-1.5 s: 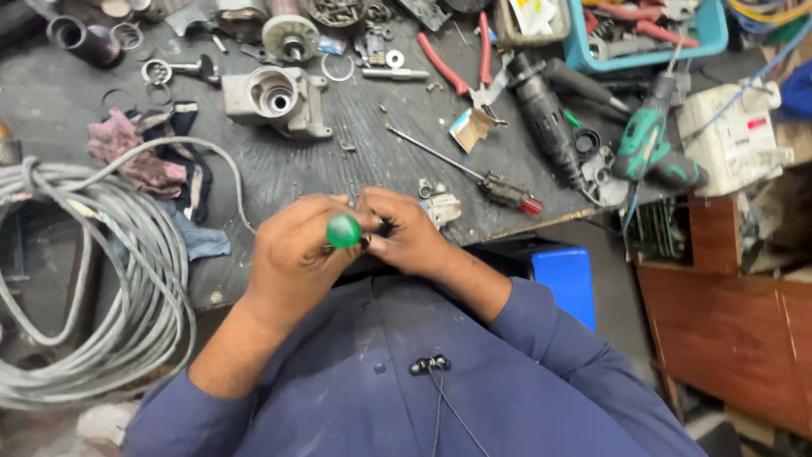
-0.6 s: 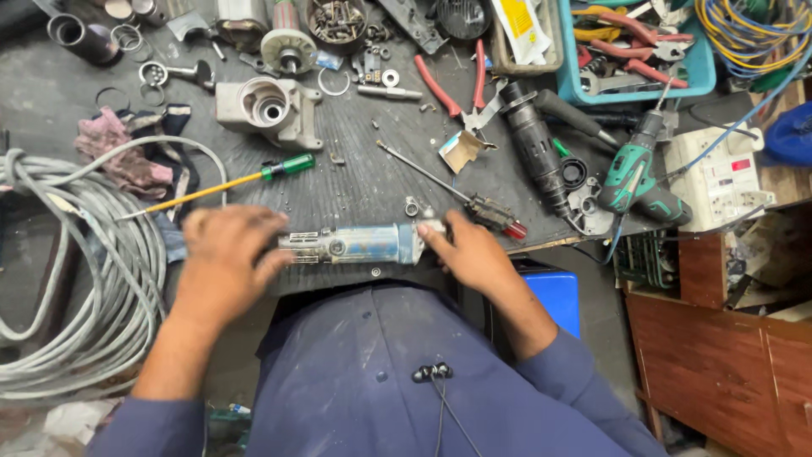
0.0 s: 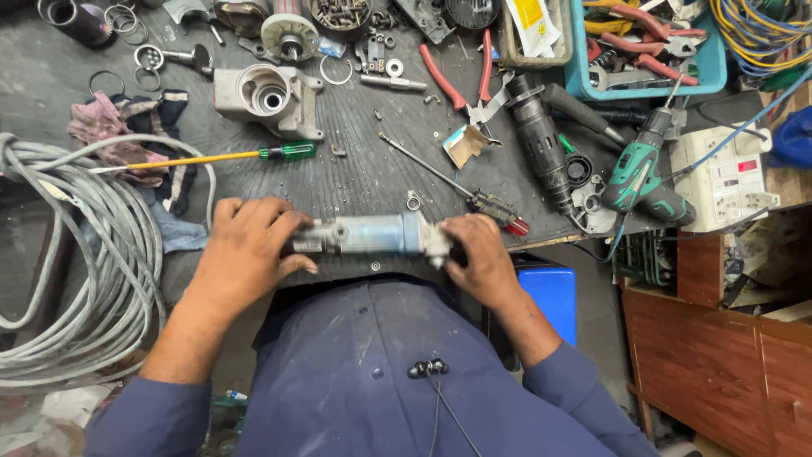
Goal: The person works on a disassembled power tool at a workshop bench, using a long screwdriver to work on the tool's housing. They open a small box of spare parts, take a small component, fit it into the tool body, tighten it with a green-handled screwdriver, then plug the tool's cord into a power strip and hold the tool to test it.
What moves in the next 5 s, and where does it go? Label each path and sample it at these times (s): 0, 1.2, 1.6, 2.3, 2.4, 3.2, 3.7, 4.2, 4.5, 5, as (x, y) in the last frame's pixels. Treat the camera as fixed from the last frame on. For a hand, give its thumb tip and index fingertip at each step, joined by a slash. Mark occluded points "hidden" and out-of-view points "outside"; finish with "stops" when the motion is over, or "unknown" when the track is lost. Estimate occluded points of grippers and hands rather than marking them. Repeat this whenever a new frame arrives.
left hand: (312, 262)/(301, 220) (330, 255)/(339, 242) (341, 254)/(338, 243) (341, 251)/(335, 245) (339, 249)/(338, 244) (338, 246)/(330, 239) (340, 251)/(336, 239) (332, 254)/(336, 238) (337, 252)/(328, 242) (335, 238)/(331, 230)
right hand: (447, 260)/(446, 229) (393, 264)/(379, 218) (392, 263)/(383, 218) (393, 264)/(383, 217) (392, 264)/(382, 217) (389, 262)/(388, 216) (388, 261)/(387, 215) (387, 260)/(386, 213) (383, 264)/(387, 213) (355, 264)/(374, 214)

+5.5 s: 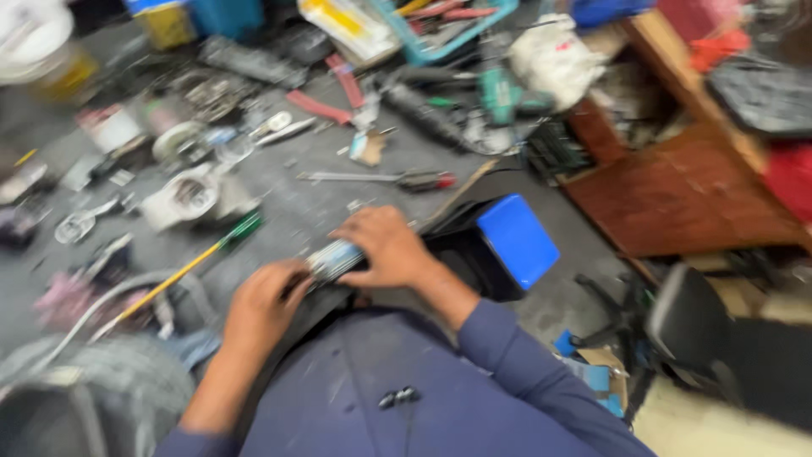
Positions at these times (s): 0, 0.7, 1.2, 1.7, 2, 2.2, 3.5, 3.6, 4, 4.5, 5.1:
small carbon brush with spring: hidden hidden hidden (333, 274) (332, 288) (337, 298) (322, 269) (323, 270) (338, 271) (338, 289) hidden
left hand: (314, 282)/(306, 266) (318, 281)/(315, 270) (322, 277)/(317, 267) (327, 287)/(328, 274) (324, 305)/(322, 293) (329, 311)/(323, 298) (324, 278)/(317, 267) (326, 278)/(319, 268) (337, 286)/(328, 276) (339, 297)/(330, 287) (324, 276)/(315, 276)
right hand: (344, 281)/(334, 233) (344, 278)/(333, 232) (343, 279)/(331, 232) (338, 287)/(331, 262) (345, 305)/(335, 282) (343, 306)/(341, 295) (360, 259)/(364, 252) (357, 258)/(360, 249) (346, 277)/(341, 264) (354, 286)/(345, 268) (356, 271)/(336, 244)

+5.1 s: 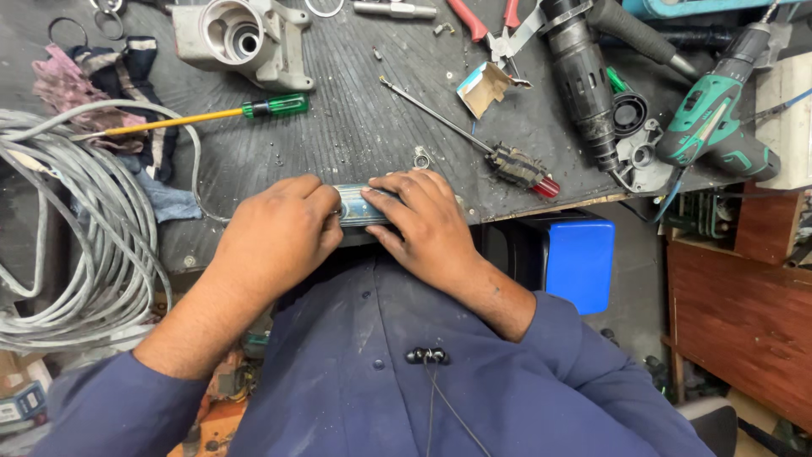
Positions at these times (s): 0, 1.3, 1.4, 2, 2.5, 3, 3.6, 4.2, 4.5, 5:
left hand: (333, 220)/(322, 214) (328, 224)/(323, 197) (330, 225)/(325, 206) (332, 226)/(325, 217) (332, 227)/(327, 215) (331, 228)/(333, 190) (331, 224)/(325, 215) (328, 216)/(318, 207) (337, 228)/(334, 214) (321, 221)/(342, 222)
right hand: (373, 233)/(367, 193) (372, 234)/(365, 192) (372, 233)/(365, 191) (372, 233)/(364, 192) (373, 234)/(365, 192) (373, 235)/(365, 192) (370, 237)/(343, 217) (372, 235)/(368, 204) (360, 238)/(354, 214) (372, 227)/(376, 202)

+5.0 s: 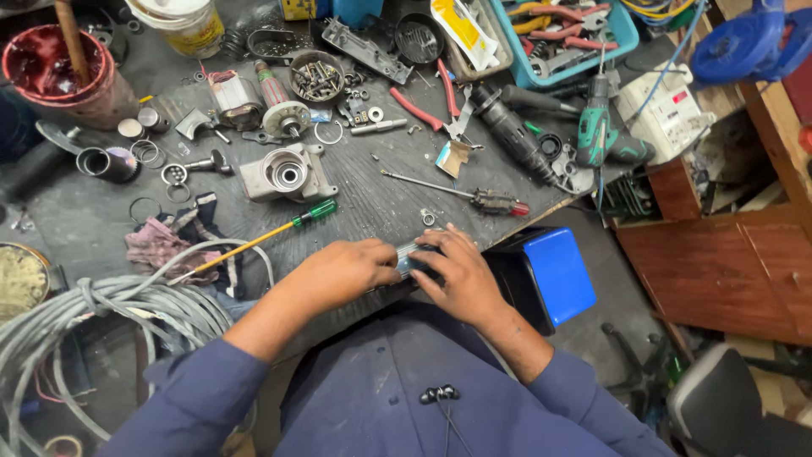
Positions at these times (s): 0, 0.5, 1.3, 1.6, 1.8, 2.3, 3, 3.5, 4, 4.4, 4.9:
small black brush cap: hidden hidden hidden hidden hidden hidden (384, 256) (390, 262) (387, 273) stops
left hand: (378, 282)/(393, 278) (386, 281)/(392, 273) (381, 287)/(381, 275) (379, 291)/(384, 281) (379, 299)/(380, 289) (332, 304)/(330, 291) (379, 255)/(382, 238) (376, 269)/(376, 256) (378, 279)/(377, 268) (382, 283)/(381, 272) (382, 285)/(387, 273)
right hand: (415, 275)/(415, 254) (414, 280)/(413, 258) (406, 278)/(400, 255) (391, 239)/(393, 220) (341, 136)/(339, 116) (334, 107)/(332, 100) (388, 253)/(385, 245) (403, 269)/(394, 266) (395, 282)/(399, 270) (397, 283)/(398, 275) (400, 277)/(407, 265)

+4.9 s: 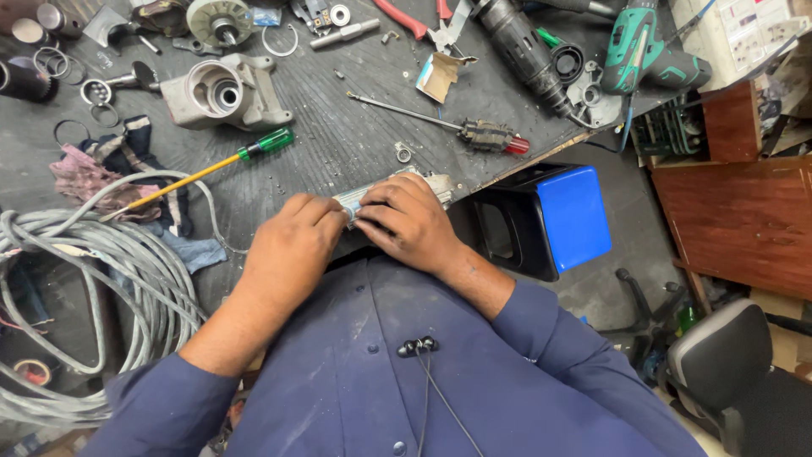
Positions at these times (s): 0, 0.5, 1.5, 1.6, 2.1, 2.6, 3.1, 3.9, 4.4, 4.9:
green-handled screwdriver with yellow shaft: (199, 174) (199, 174) (199, 174) (199, 174) (199, 174) (194, 182) (270, 247) (314, 226) (321, 237) (327, 248)
left hand: (336, 233)/(343, 219) (340, 231)/(340, 218) (337, 231)/(335, 222) (336, 233)/(337, 226) (339, 240)/(337, 225) (260, 161)/(262, 129) (262, 267)/(152, 293) (373, 264)/(335, 234) (310, 267)/(337, 247) (359, 250)/(352, 227)

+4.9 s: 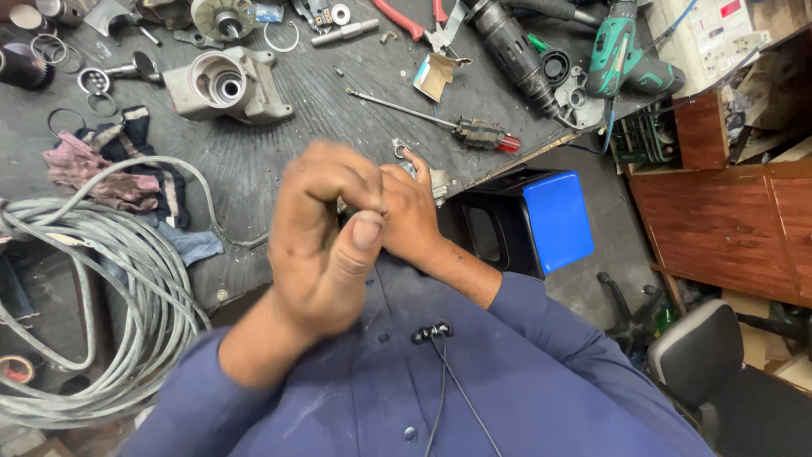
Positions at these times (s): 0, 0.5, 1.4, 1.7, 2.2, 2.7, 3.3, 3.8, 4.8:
green-handled screwdriver with yellow shaft: (346, 218) (349, 229) (331, 234) (319, 227) (351, 250) (325, 43) (339, 104) stops
blue and grey angle grinder: (370, 198) (374, 200) (382, 201) (368, 205) (370, 207) (365, 201) (374, 196) (422, 166) (564, 259)
left hand: (384, 209)/(372, 194) (350, 247)/(349, 221) (351, 236)/(346, 220) (307, 227)/(330, 246) (357, 216)/(359, 246) (352, 54)/(331, 25) (351, 231)/(334, 188) (197, 199)/(238, 187) (228, 157)/(229, 120)
right hand: (353, 213)/(353, 192) (355, 213)/(361, 202) (356, 216)/(358, 194) (354, 220)/(355, 200) (356, 216)/(354, 200) (373, 216)/(341, 206) (465, 203)/(466, 199) (416, 202)/(374, 143) (594, 260)/(570, 228)

